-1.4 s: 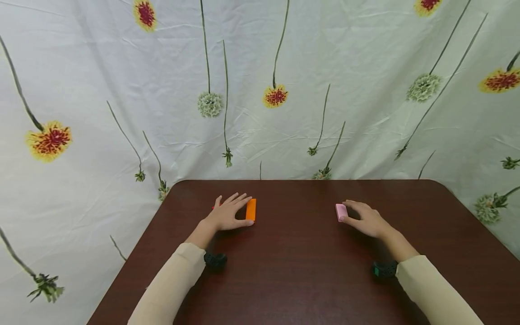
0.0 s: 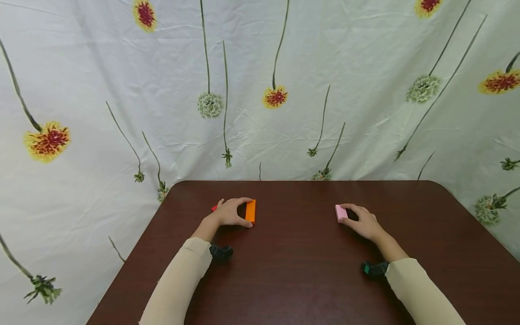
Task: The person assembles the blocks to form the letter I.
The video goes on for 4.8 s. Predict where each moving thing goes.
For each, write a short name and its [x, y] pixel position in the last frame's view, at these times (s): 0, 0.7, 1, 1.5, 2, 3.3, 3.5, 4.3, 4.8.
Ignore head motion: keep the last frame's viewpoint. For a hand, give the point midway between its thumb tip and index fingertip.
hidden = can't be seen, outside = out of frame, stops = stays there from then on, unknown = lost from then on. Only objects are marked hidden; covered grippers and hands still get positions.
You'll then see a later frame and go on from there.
long orange block: [250, 211] [252, 211] [258, 209] [270, 211] [284, 214] [297, 223] stops
left hand: [243, 211] [245, 211] [250, 209] [262, 211] [277, 214] [290, 223] stops

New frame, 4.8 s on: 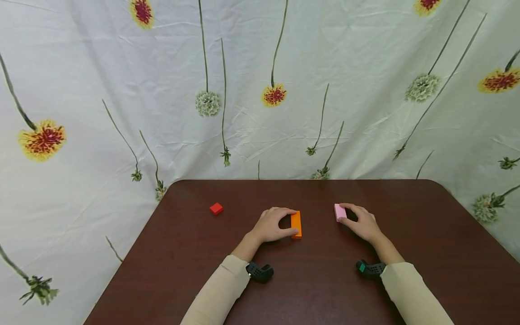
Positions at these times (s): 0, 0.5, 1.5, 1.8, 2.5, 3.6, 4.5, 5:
pink block: [340, 212] [341, 213] [340, 212] [337, 210] [328, 214] [314, 225] [302, 238] [299, 246]
right hand: [329, 210] [330, 212] [330, 210] [327, 210] [318, 214] [303, 224] [290, 238] [287, 245]

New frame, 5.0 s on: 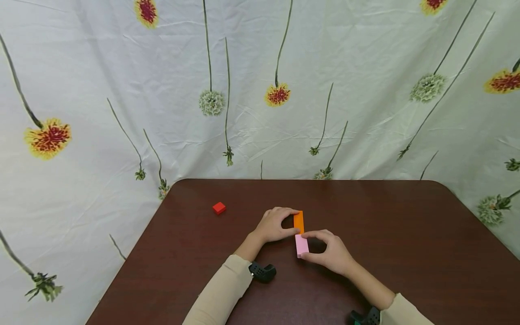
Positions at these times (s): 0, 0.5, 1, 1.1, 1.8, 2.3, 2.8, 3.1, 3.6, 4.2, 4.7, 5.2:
right hand: [289, 245] [288, 248] [288, 252] [288, 252] [288, 249] [288, 248] [292, 237] [292, 232] stops

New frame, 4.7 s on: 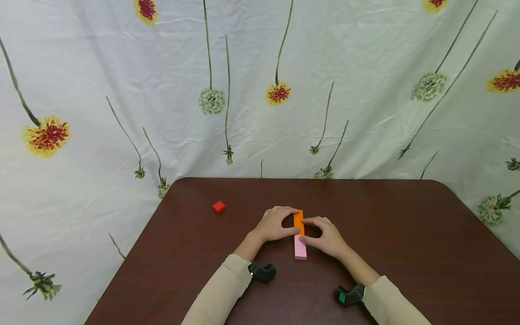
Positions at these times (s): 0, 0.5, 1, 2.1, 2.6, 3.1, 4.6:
left hand: [290, 219] [283, 213] [269, 207] [223, 197] [213, 201] stops

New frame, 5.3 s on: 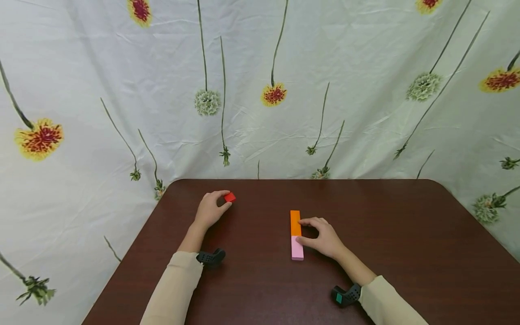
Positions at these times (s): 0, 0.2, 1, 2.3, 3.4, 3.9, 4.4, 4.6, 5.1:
small red cube: [230, 198] [232, 196] [250, 186] [284, 192] [294, 204] stops
left hand: [220, 198] [223, 196] [241, 187] [274, 192] [285, 202] [285, 203] [285, 203] [284, 203] [276, 204]

